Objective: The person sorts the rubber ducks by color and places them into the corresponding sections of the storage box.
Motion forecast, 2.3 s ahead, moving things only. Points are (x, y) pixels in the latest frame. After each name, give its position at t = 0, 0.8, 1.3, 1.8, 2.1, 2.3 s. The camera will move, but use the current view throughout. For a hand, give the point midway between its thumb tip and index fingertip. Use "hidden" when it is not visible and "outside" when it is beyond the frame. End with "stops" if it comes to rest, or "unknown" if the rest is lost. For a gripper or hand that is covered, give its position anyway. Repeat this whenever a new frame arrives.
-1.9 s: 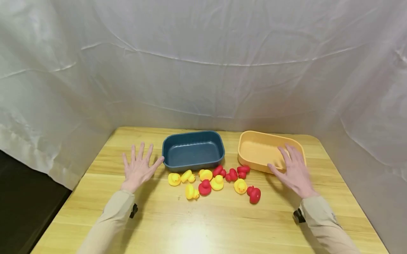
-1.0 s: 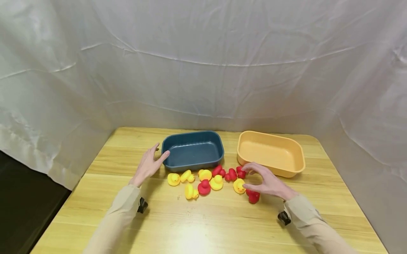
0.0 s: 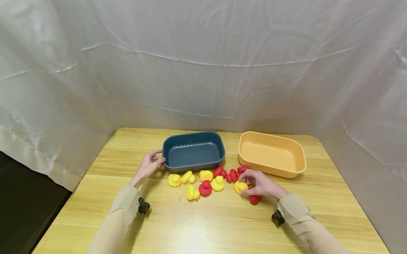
yellow rubber duck: (241, 187) (241, 186) (242, 180) (238, 167) (235, 159) (232, 155)
right hand: (241, 188) (241, 188) (241, 182) (239, 169) (236, 161) (231, 155)

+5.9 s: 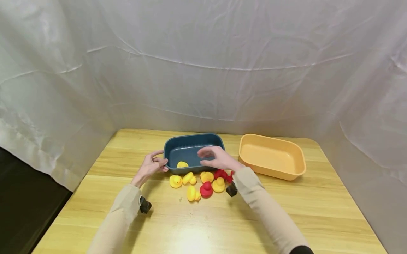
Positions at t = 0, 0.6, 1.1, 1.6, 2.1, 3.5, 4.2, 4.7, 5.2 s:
yellow rubber duck: (219, 185) (219, 185) (219, 185) (219, 186) (220, 188) (219, 179) (216, 162) (208, 156) (201, 151)
right hand: (200, 159) (224, 178) (222, 181) (223, 183) (223, 185) (221, 179) (217, 163) (209, 157) (203, 150)

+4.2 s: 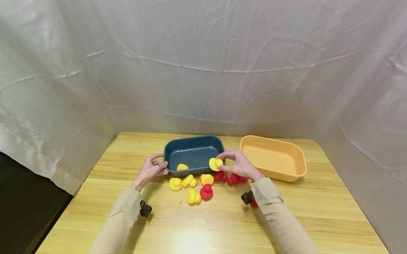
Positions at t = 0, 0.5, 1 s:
yellow rubber duck: (216, 164) (208, 158) (201, 153)
right hand: (217, 165) (209, 159) (203, 152)

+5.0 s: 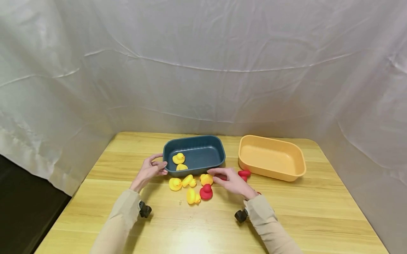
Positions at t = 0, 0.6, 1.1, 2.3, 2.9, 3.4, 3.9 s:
yellow rubber duck: (206, 179) (206, 179) (206, 181) (209, 186) (210, 188) (209, 186) (207, 180)
right hand: (211, 176) (209, 178) (209, 179) (208, 184) (208, 187) (207, 183) (205, 179)

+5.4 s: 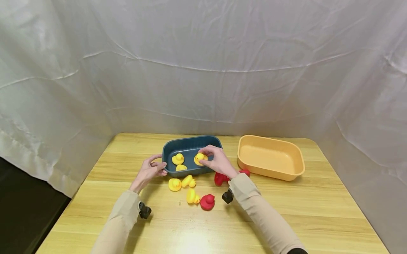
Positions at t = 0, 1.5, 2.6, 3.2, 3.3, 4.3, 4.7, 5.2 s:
right hand: (200, 158) (198, 157) (201, 176) (195, 188) (195, 189) (193, 194) (193, 195) (191, 197)

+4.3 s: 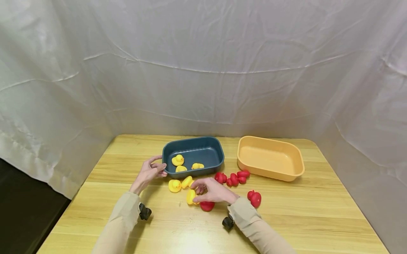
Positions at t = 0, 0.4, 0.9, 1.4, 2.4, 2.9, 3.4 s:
yellow rubber duck: (192, 198) (192, 198) (191, 198) (191, 197) (192, 182) (194, 168) (194, 157)
right hand: (193, 195) (193, 196) (191, 198) (191, 197) (193, 182) (194, 169) (194, 156)

